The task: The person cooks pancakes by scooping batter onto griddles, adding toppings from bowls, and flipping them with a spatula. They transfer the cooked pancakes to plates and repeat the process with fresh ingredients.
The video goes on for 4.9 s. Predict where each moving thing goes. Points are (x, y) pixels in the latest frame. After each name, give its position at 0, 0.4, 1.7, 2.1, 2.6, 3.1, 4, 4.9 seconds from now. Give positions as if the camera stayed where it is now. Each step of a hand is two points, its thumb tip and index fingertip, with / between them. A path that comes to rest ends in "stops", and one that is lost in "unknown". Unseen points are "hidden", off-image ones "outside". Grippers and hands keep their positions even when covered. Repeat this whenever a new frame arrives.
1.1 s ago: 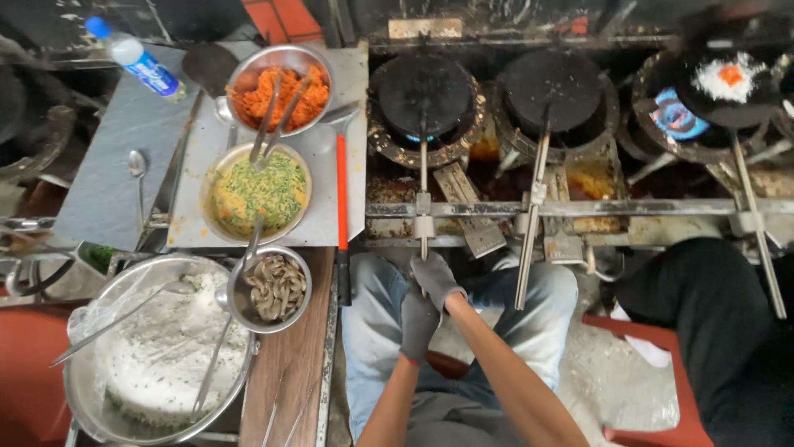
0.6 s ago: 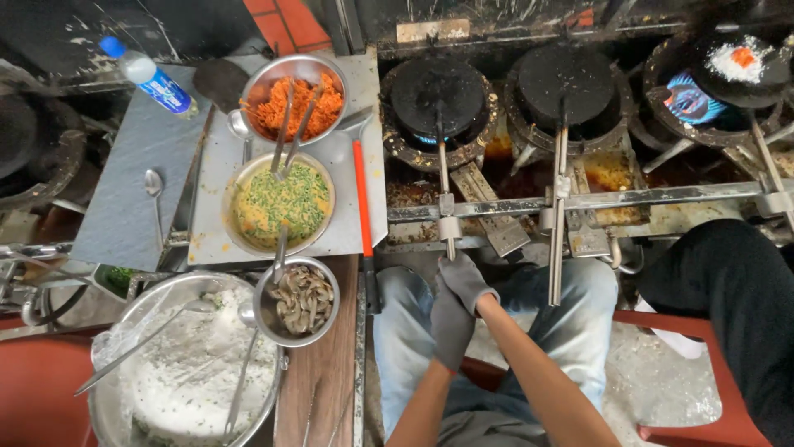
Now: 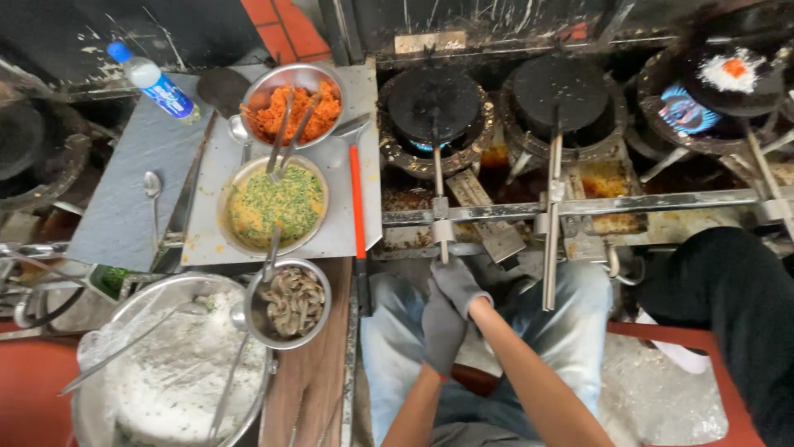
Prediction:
left hand: (464, 293)/(437, 274) (464, 296)/(436, 273) (458, 298)/(427, 273) (461, 301)/(432, 277) (455, 300)/(429, 276) (462, 304)/(435, 278) (461, 292)/(445, 278) (463, 304)/(447, 291)
right hand: (435, 260)/(437, 263) (434, 264)/(433, 263) (427, 262)/(429, 263) (429, 265)/(430, 270) (425, 266)/(426, 270) (434, 285)/(430, 266) outside/(658, 427) (427, 257)/(458, 242)

